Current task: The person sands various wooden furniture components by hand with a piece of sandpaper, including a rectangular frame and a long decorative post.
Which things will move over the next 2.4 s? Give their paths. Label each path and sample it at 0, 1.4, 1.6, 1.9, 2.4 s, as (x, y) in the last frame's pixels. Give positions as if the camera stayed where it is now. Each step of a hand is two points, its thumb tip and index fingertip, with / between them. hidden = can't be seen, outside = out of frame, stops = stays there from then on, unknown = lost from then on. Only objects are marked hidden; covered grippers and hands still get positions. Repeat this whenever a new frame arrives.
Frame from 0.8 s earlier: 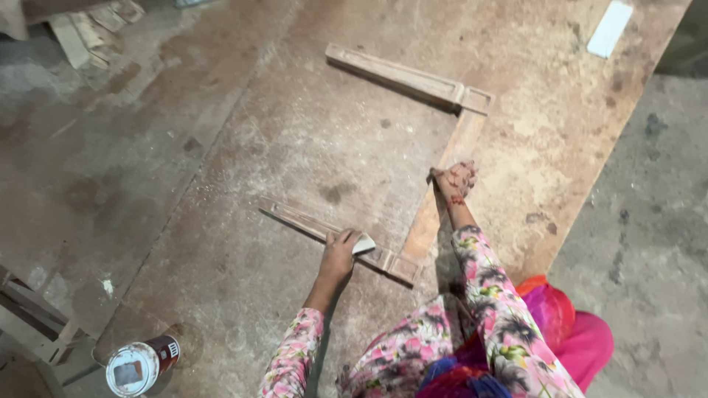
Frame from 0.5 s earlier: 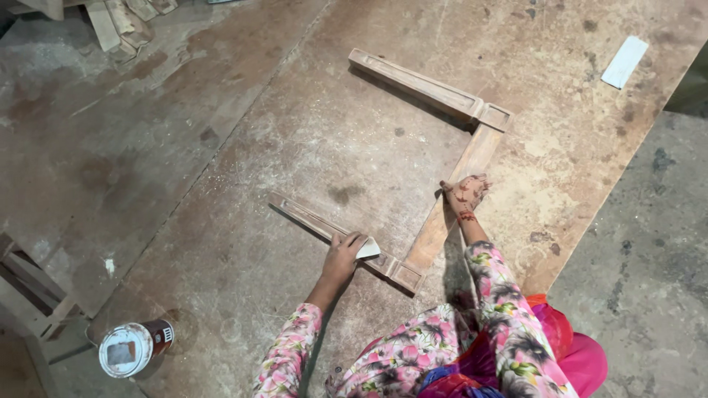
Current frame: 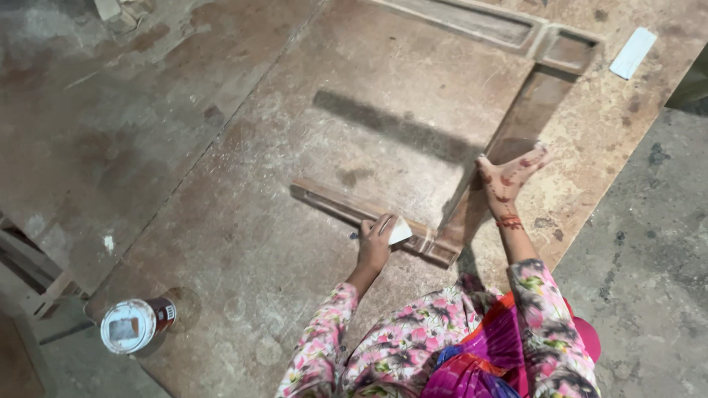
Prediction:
U-shaped wooden frame with two carved legs: (509, 149) (496, 240) (484, 244) (479, 208) (468, 213)
folded white sandpaper piece: (399, 230) (408, 231) (434, 237) (415, 255) (395, 233)
left hand: (389, 240)/(396, 217) (422, 232)/(415, 209) (424, 248)/(435, 223) (430, 260)/(440, 245) (429, 254)/(436, 247)
right hand: (477, 160)/(544, 149) (520, 257)/(599, 254) (554, 255)/(643, 193) (476, 231)/(502, 156) (458, 240)/(490, 174)

